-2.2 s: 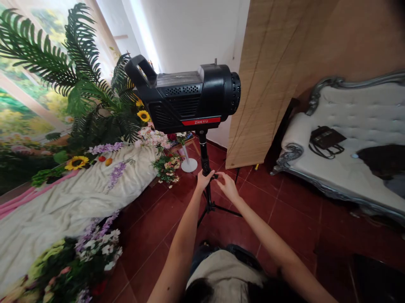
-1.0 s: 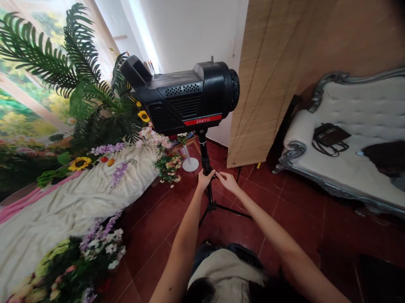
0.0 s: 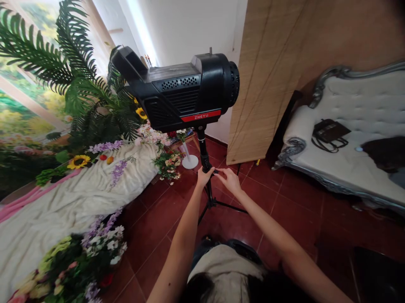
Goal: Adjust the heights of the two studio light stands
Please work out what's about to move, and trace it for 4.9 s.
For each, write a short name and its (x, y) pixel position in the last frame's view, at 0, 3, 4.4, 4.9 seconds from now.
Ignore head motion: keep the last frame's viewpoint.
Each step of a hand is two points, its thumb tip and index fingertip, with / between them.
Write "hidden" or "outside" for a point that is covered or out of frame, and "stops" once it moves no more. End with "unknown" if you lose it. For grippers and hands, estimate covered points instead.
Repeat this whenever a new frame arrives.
black ZHEYU studio light on tripod stand: (203, 149) outside hidden hidden
right hand: (217, 175)/(217, 170) outside/(168, 302) unknown

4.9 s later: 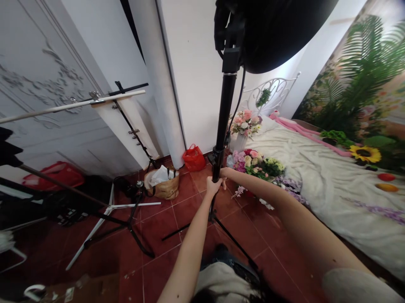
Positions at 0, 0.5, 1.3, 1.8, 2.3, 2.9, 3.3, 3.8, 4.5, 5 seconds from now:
black dome lamp on tripod stand: (220, 145) (218, 145) (218, 144) (217, 145) (217, 146) (218, 147) (218, 147) (219, 143) (219, 150) (218, 157)
right hand: (209, 173)/(212, 171) (222, 183)/(222, 182) (221, 185)/(220, 185) unknown

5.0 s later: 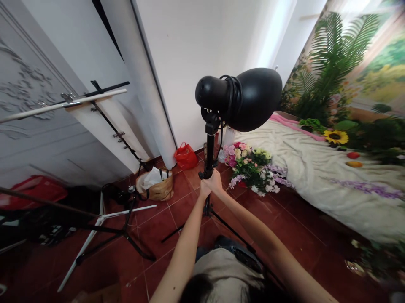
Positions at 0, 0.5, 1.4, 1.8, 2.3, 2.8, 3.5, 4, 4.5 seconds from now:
right hand: (203, 177)/(207, 172) (204, 180)/(209, 171) (215, 177)/(212, 172) (219, 174)/(216, 174) (215, 172)/(217, 174) unknown

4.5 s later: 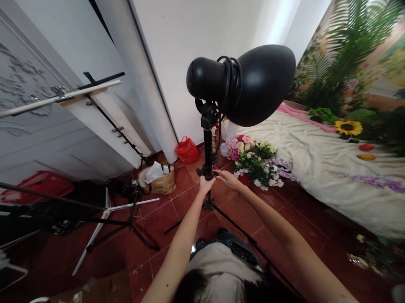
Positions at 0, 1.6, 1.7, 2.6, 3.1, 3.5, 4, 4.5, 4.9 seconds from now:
black dome lamp on tripod stand: (208, 150) (208, 150) (208, 151) (207, 152) (209, 153) (228, 177) (260, 245) stops
right hand: (218, 178)/(213, 171) (216, 174)/(214, 174) (216, 174)/(214, 174) (233, 240)/(231, 238) (236, 269)/(237, 270) outside unknown

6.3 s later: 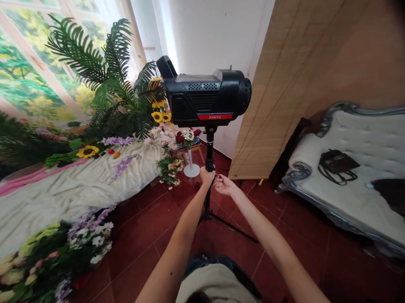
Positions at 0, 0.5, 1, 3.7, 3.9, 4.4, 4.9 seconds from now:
black ZHEYU studio light on tripod stand: (209, 151) (210, 153) (210, 155) (210, 152) (210, 151) (212, 144) (212, 140)
right hand: (216, 176)/(221, 179) (216, 176)/(220, 179) (215, 174)/(217, 181) (202, 165)/(203, 163) (202, 161)/(203, 162) (201, 149)/(205, 151) (200, 119)/(200, 122)

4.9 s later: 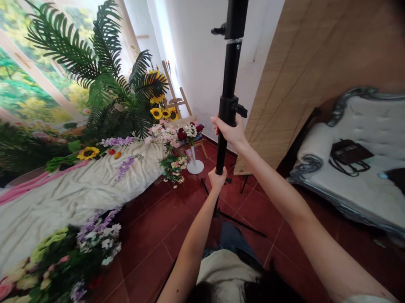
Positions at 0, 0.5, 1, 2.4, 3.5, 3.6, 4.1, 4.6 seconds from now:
right hand: (214, 118)/(214, 121) (216, 122)/(218, 118) (232, 182)/(229, 173) unknown

